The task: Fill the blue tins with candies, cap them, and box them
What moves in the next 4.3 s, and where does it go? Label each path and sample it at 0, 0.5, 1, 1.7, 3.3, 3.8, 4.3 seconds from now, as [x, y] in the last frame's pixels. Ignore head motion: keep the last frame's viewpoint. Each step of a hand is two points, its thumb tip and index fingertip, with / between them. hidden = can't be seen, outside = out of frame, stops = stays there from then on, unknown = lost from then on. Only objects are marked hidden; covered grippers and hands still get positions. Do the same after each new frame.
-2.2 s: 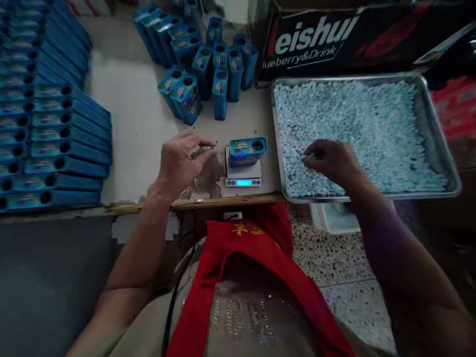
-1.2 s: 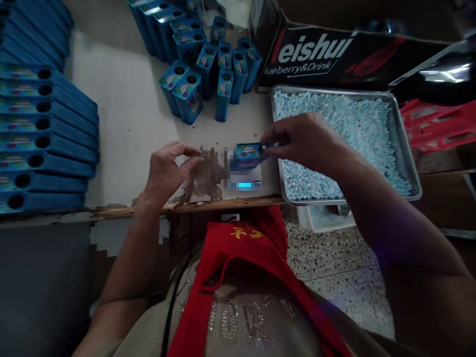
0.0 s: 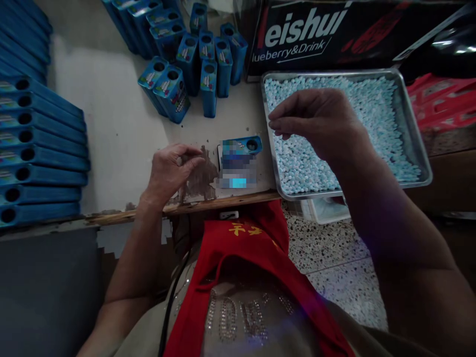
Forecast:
blue candy tin: [241, 151] [241, 151] [241, 151] [241, 151] [38, 93] [37, 84] [37, 84]
blue candy tin: [172, 94] [172, 94] [172, 94] [172, 94] [180, 126] [202, 138] [236, 156]
left hand: [201, 160]/[202, 157] [199, 161]/[199, 157] [200, 162]/[201, 159] [211, 166]/[212, 153] [49, 94]/[50, 82] [128, 172]/[119, 148] [168, 179]/[172, 170]
right hand: [263, 125]/[268, 122] [253, 142]/[249, 141] [263, 133]/[262, 122] [294, 159]/[295, 156] [186, 119]/[192, 122] unknown

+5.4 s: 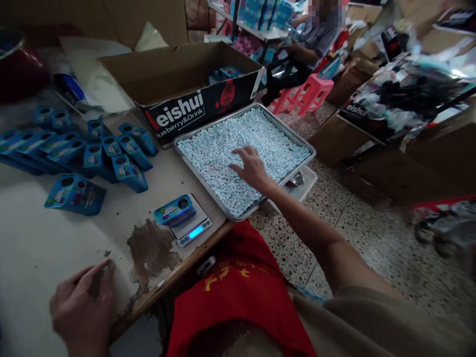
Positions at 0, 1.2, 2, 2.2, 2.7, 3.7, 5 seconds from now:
left hand: [111, 270]/[99, 256] [112, 273]/[100, 268] [113, 274]/[108, 267] [116, 274]/[111, 267] [116, 273]/[109, 268] [117, 273]/[109, 268] [118, 273]/[112, 267]
right hand: [231, 165]/[232, 155] [232, 178]/[232, 174] [178, 214]/[186, 205] [179, 220]/[184, 211] [216, 172]/[220, 166] [187, 204]/[190, 192] [189, 211]/[184, 210]

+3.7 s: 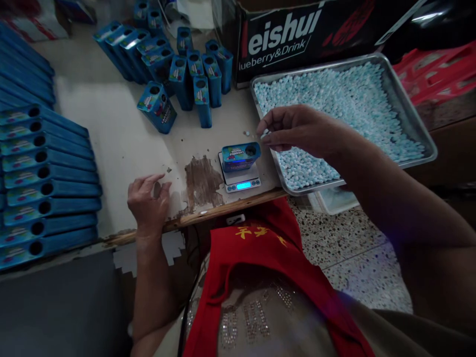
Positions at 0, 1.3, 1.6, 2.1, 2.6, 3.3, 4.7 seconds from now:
left hand: [168, 183]/[163, 176] [169, 183]/[165, 176] [167, 183]/[165, 177] [169, 183]/[166, 177] [169, 183]/[168, 179] [205, 167]/[199, 156] [157, 116]/[145, 100]
right hand: [253, 144]/[263, 132] [252, 152]/[246, 150] [258, 148]/[253, 151] [260, 145]/[249, 153] [258, 146]/[248, 154] [249, 127]/[257, 135] [290, 111]/[298, 119]

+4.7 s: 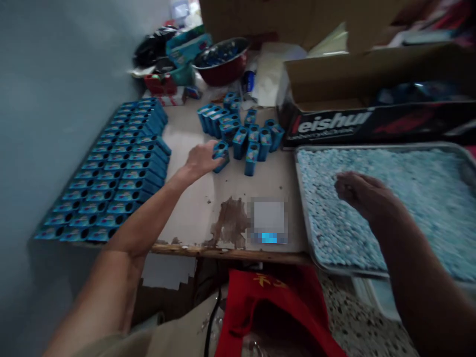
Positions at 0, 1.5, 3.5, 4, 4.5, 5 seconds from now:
blue candy tin: [221, 156] [277, 212] [365, 177] [341, 175] [347, 174] [275, 197]
left hand: [218, 159]/[214, 147] [239, 203]/[235, 196] [350, 181]/[344, 185] [328, 177]/[325, 174] [332, 178]/[336, 172] [270, 205]/[259, 189]
right hand: [332, 184]/[341, 192] [345, 210]/[349, 214] unknown

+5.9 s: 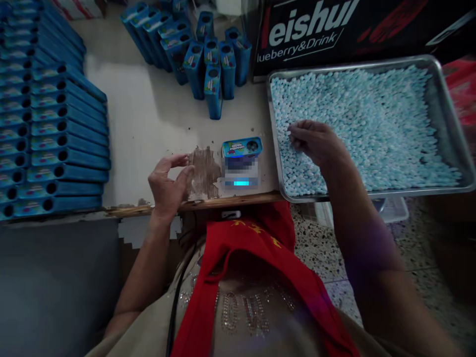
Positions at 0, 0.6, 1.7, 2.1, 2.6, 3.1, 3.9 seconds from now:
blue candy tin: [242, 152] [242, 152] [271, 129] [238, 153] [242, 155] [242, 155] [248, 154]
left hand: [193, 166]/[184, 157] [181, 172]/[175, 166] [259, 136]/[264, 122] [241, 162]/[228, 148] [189, 165]/[179, 154] [192, 165]/[187, 158] [254, 167]/[254, 146]
right hand: [282, 126]/[292, 133] [254, 141]/[260, 143] [299, 125]/[298, 130] [284, 141]/[285, 134] [287, 138]/[288, 131] [273, 134]/[276, 128] [279, 124]/[273, 126]

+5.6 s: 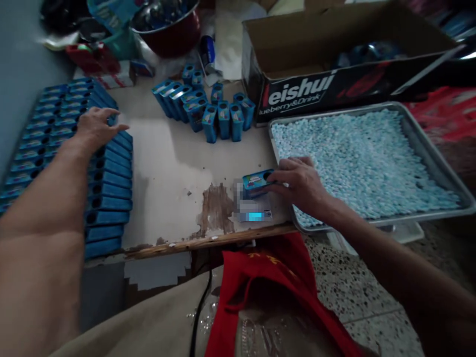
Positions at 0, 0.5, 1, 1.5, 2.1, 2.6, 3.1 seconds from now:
left hand: [142, 112]/[119, 123] [176, 130]/[161, 131] unknown
right hand: [262, 180]/[265, 185] [315, 194]/[314, 184] [314, 188]/[308, 181] [317, 183]/[316, 184] [275, 183]/[268, 185] [270, 183]/[267, 181] [307, 169]/[309, 167]

